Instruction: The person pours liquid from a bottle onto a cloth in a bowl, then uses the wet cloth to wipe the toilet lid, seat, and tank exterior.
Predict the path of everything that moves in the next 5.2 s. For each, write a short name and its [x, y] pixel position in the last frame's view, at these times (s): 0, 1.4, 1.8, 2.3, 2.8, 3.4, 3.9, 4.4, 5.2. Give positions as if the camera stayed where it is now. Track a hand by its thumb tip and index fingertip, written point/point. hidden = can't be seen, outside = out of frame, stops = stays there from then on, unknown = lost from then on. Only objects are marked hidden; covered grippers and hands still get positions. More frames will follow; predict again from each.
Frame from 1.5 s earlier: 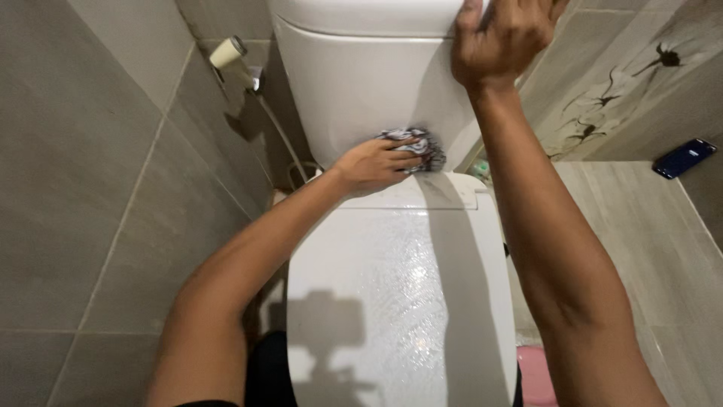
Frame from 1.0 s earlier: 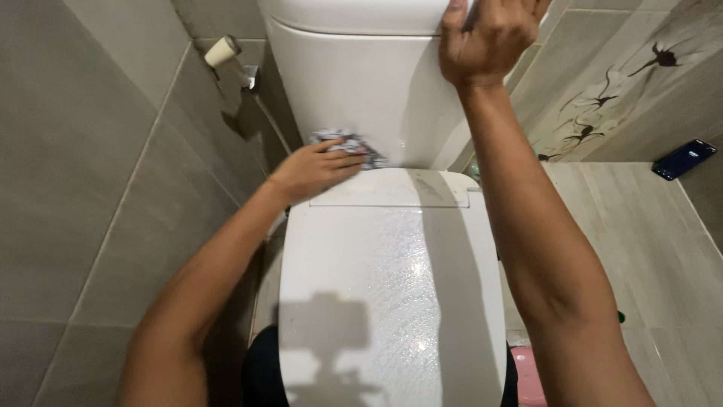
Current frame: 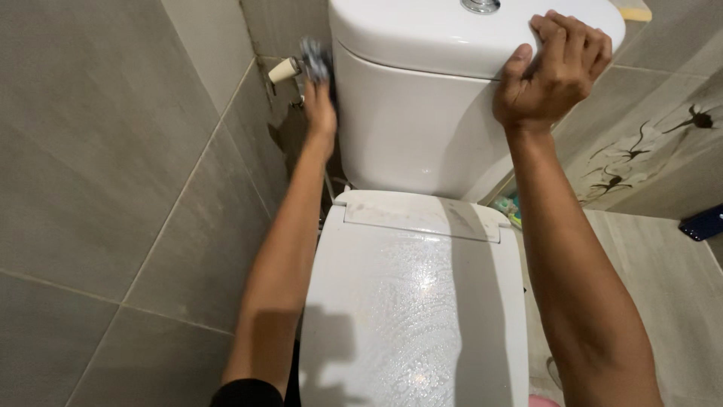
black and white checkered cloth: [313, 63] [461, 40] outside [472, 32] [457, 73] [423, 220] [455, 223] outside [330, 251]
left hand: [322, 81]/[313, 70] [467, 77]/[475, 47] [386, 7]/outside [476, 56]/[484, 27] [449, 35]/[452, 40] [331, 257]/[315, 235] [335, 264]/[316, 239] [334, 269]/[320, 242] [328, 326]/[294, 295]
right hand: [526, 51]/[534, 25] [520, 57]/[522, 27] [528, 55]/[524, 31] [528, 59]/[551, 16] [469, 86]/[467, 47] [400, 233]/[410, 205] [441, 232]/[453, 211] outside [322, 275]/[316, 246]

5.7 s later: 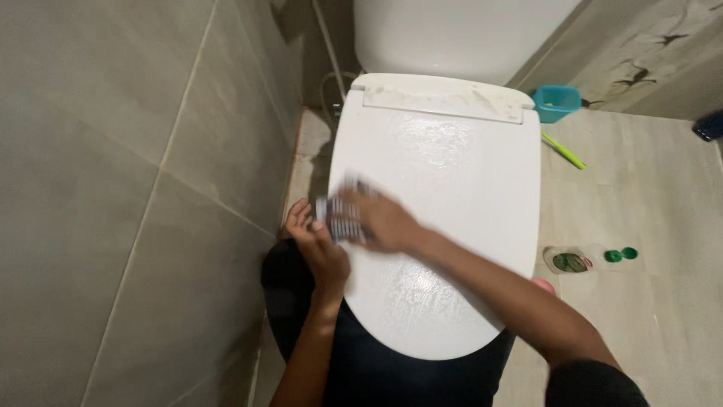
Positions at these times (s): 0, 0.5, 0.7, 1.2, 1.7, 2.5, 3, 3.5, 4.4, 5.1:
black and white checkered cloth: [348, 210] [429, 294] [464, 174] [433, 304] [503, 206] [515, 151] [507, 243] [469, 91] [372, 111] [509, 135]
left hand: [316, 222]/[302, 202] [363, 226]/[347, 205] [363, 224]/[351, 202] [362, 226]/[350, 201] [363, 226]/[350, 202] [364, 227]/[350, 202] [364, 228]/[352, 200] [366, 226]/[351, 200] [361, 229]/[348, 205] [358, 222]/[335, 202]
right hand: [344, 243]/[329, 220] [431, 325]/[414, 301] [458, 197]/[459, 165] [432, 339]/[416, 308] [490, 227]/[496, 196] [503, 168]/[516, 138] [492, 264]/[502, 233] [454, 101]/[468, 79] [365, 136]/[380, 96] [496, 158]/[508, 125]

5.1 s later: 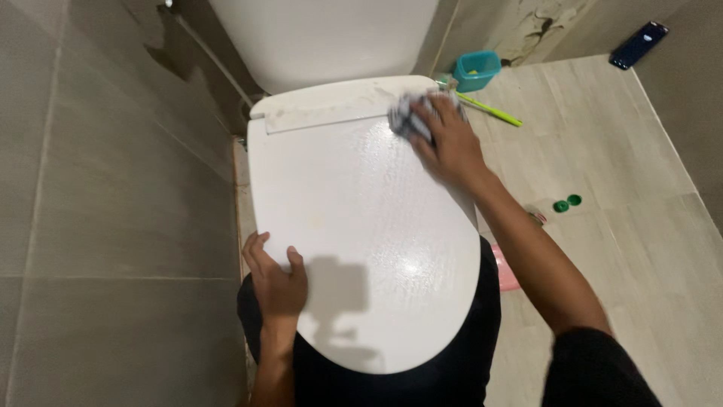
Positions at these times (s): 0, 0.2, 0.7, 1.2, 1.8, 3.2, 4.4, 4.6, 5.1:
black and white checkered cloth: [421, 116] [423, 122] [429, 304] [317, 313] [251, 211] [389, 164] [443, 174] [426, 125] [301, 115]
left hand: [292, 248]/[264, 234] [293, 247]/[264, 235] [292, 255]/[271, 240] [238, 272]/[251, 254] [291, 272]/[265, 264] [290, 273]/[270, 261] [334, 280]/[294, 259] [331, 278]/[297, 257] [331, 275]/[297, 253]
right hand: [415, 142]/[417, 107] [415, 148]/[415, 114] [428, 338]/[413, 302] [322, 344]/[302, 324] [253, 242]/[239, 220] [386, 194]/[377, 160] [442, 197]/[440, 165] [422, 148]/[421, 114] [301, 142]/[291, 106]

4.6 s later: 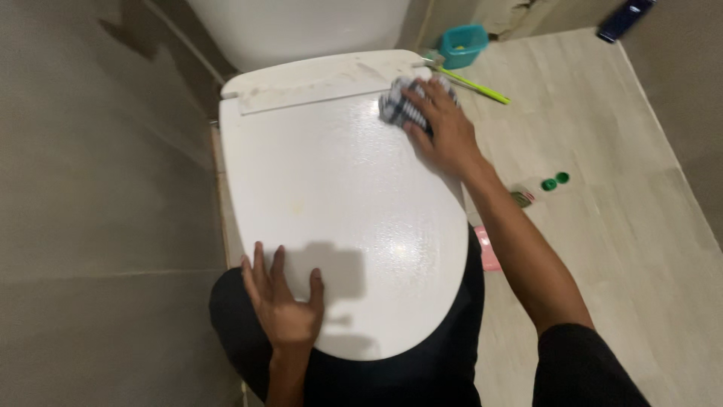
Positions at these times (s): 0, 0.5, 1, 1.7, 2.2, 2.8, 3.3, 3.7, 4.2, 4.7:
black and white checkered cloth: [412, 103] [276, 95] [246, 116] [302, 224] [416, 110] [397, 321] [415, 134] [338, 92] [433, 57] [401, 55]
right hand: [408, 129]/[406, 92] [278, 125]/[264, 85] [249, 142]/[225, 108] [310, 252]/[290, 223] [410, 135]/[415, 97] [399, 353]/[383, 319] [411, 160]/[410, 119] [337, 119]/[332, 80] [437, 65]/[442, 49] [403, 69]/[406, 43]

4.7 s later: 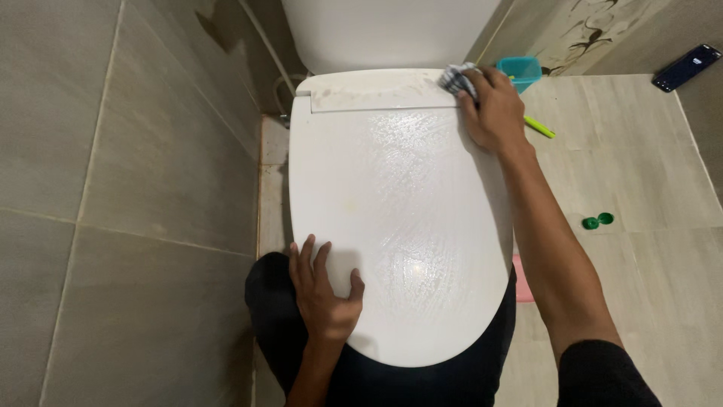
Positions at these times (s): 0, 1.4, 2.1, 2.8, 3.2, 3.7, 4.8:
black and white checkered cloth: [462, 81] [304, 183] [389, 248] [469, 87] [481, 89] [459, 73] outside
left hand: [355, 272]/[326, 245] [337, 265]/[312, 252] [328, 269]/[310, 253] [327, 272]/[312, 256] [329, 273]/[311, 255] [327, 273]/[309, 257] [330, 271]/[316, 259]
right hand: [462, 94]/[468, 71] [310, 206]/[288, 192] [397, 284]/[372, 261] [471, 102]/[478, 76] [483, 99]/[487, 87] [466, 72]/[470, 65] outside

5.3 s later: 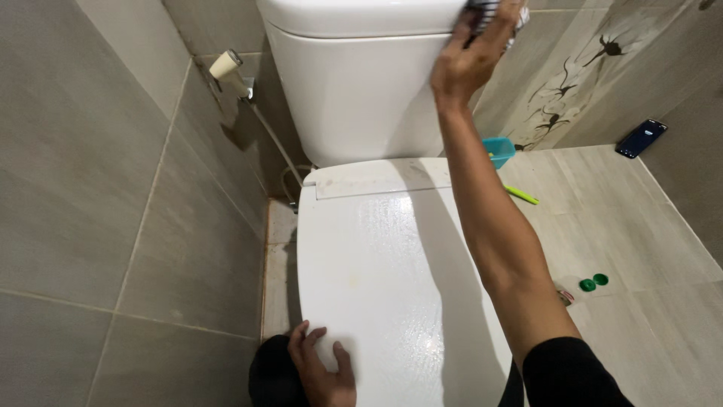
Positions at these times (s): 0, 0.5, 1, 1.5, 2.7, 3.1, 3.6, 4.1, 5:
black and white checkered cloth: [494, 20] [310, 61] [314, 187] [425, 183] [373, 351] [452, 299] [467, 240] [504, 347] [565, 262]
white toilet seat lid: [404, 308] [404, 308] [404, 308] [404, 308] [404, 308] [404, 308] [404, 308] [412, 305] [438, 287]
left hand: [336, 346]/[321, 334] [339, 340]/[327, 327] [340, 339]/[326, 329] [336, 340]/[324, 329] [289, 371]/[290, 338] [330, 348]/[309, 333] [334, 352]/[317, 336] [326, 361]/[311, 339] [292, 331]/[272, 283]
right hand: [466, 16]/outside [302, 92]/[280, 78] [316, 207]/[303, 187] [421, 201]/[421, 176] [391, 386]/[384, 362] [458, 332]/[440, 301] [465, 260]/[460, 234] [509, 367]/[510, 343] [581, 283]/[569, 252]

